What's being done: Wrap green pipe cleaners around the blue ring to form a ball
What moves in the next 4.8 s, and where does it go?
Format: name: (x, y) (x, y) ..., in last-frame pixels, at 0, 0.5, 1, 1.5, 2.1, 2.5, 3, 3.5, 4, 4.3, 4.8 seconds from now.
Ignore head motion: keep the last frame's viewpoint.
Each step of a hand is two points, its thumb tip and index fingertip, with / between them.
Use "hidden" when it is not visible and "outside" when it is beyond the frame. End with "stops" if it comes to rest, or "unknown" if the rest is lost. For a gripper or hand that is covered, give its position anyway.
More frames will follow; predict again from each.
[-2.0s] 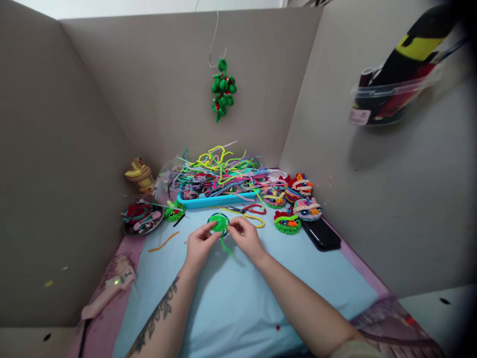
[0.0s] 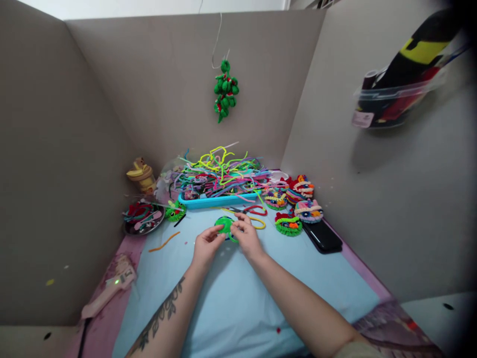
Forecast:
blue ring wrapped with green pipe cleaner: (225, 228) (216, 224) (216, 226) (221, 225) (222, 226) (224, 228) (225, 229) (222, 224) (220, 225) (210, 223) (209, 221)
left hand: (226, 235)/(223, 227) (218, 230)/(214, 224) (217, 229)/(214, 224) (219, 233)/(218, 230) (219, 235)/(219, 233) (220, 235)/(220, 233) (219, 234)/(218, 229) (224, 236)/(220, 233) (221, 235)/(217, 234) (211, 230)/(206, 229) (210, 229)/(205, 228)
right hand: (231, 226)/(230, 230) (222, 236)/(223, 235) (233, 226)/(231, 224) (226, 230)/(228, 233) (231, 228)/(230, 227) (235, 222)/(235, 223) (233, 222)/(235, 222) (234, 223)/(235, 223) (231, 224)/(233, 226) (238, 224)/(239, 227) (302, 227)/(319, 221)

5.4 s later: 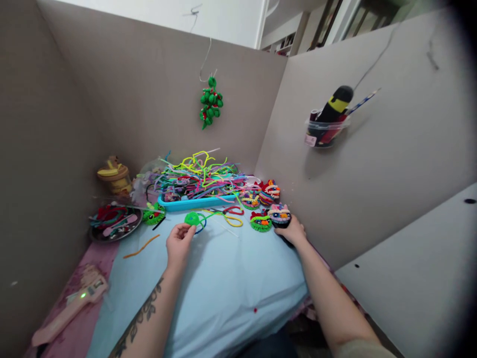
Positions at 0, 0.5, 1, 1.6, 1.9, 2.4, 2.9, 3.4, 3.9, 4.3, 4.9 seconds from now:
black smartphone: (286, 237) (281, 230) (285, 228) stops
pink pipe-cleaner lion head: (279, 214) (265, 205) stops
right hand: (276, 229)/(286, 216) (271, 212)/(273, 204) (295, 237)/(292, 228) (197, 226)/(196, 221) (205, 221)/(207, 225) (206, 221)/(208, 228) (206, 222)/(208, 228) (213, 218)/(211, 222) (218, 217)/(214, 218) (217, 217)/(215, 218) (206, 228)/(205, 225)

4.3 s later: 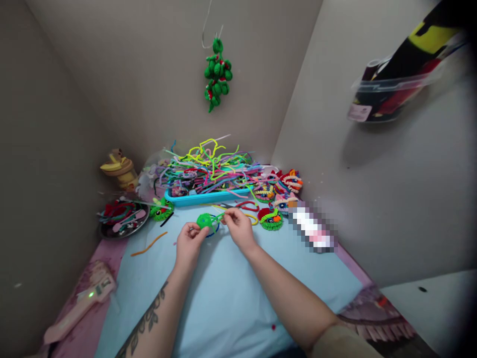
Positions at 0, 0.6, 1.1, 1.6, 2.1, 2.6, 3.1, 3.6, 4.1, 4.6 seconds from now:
right hand: (226, 216)/(224, 217) (214, 228)/(213, 225) (210, 227)/(210, 220) (209, 228)/(208, 221) (201, 240)/(205, 225) (215, 225)/(215, 225) (210, 242)/(204, 245) (214, 226)/(214, 226) (213, 226)/(215, 225) (216, 225)/(216, 223)

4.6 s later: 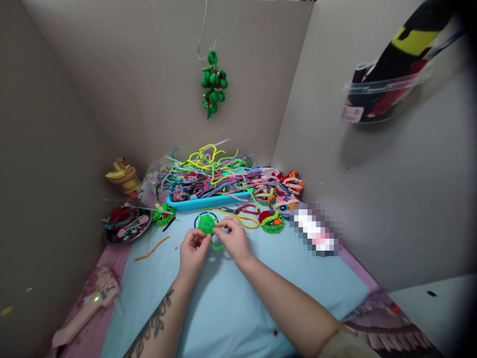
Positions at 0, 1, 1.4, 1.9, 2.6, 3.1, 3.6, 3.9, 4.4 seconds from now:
blue ring wrapped with green pipe cleaner: (206, 223) (209, 227) (203, 223) (208, 225) (207, 223) (211, 227) (214, 231) (215, 225) (210, 225)
right hand: (216, 229)/(216, 227) (216, 231)/(216, 233) (213, 232)/(211, 227) (221, 220)/(222, 214) (213, 230)/(216, 231) (219, 223)/(217, 222) (218, 224)/(222, 228) (222, 220)/(225, 227) (216, 226)/(218, 231)

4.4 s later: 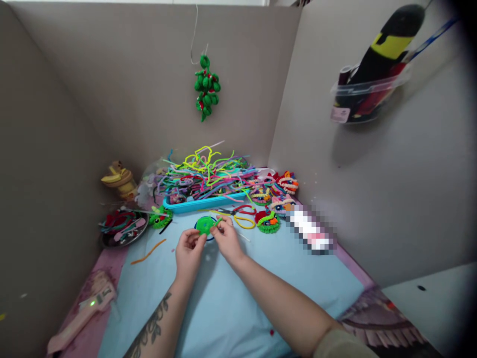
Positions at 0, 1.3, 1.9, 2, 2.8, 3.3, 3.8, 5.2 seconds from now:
right hand: (211, 227)/(214, 232) (218, 229)/(214, 225) (217, 225)/(214, 226) (214, 226)/(214, 227) (208, 231)/(211, 227) (202, 239)/(202, 244) (208, 231)/(213, 228) (208, 230)/(211, 229)

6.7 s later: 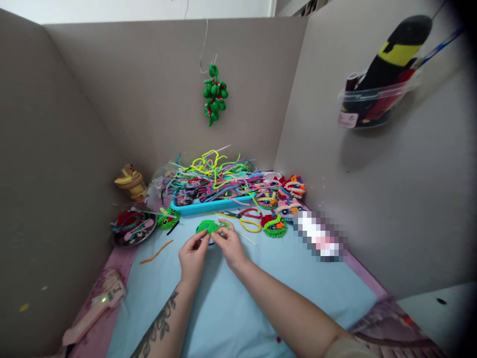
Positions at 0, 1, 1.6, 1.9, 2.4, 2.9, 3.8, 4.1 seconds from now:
left hand: (209, 237)/(206, 231) (211, 241)/(213, 238) (208, 240)/(210, 236) (207, 240)/(209, 237) (203, 234)/(201, 231) (207, 237)/(205, 233) (209, 238)/(201, 231) (214, 240)/(207, 234)
right hand: (212, 234)/(214, 237) (231, 217)/(229, 221) (226, 221)/(226, 229) (226, 221)/(230, 228) (227, 220)/(226, 223) (223, 225)/(224, 227) unknown

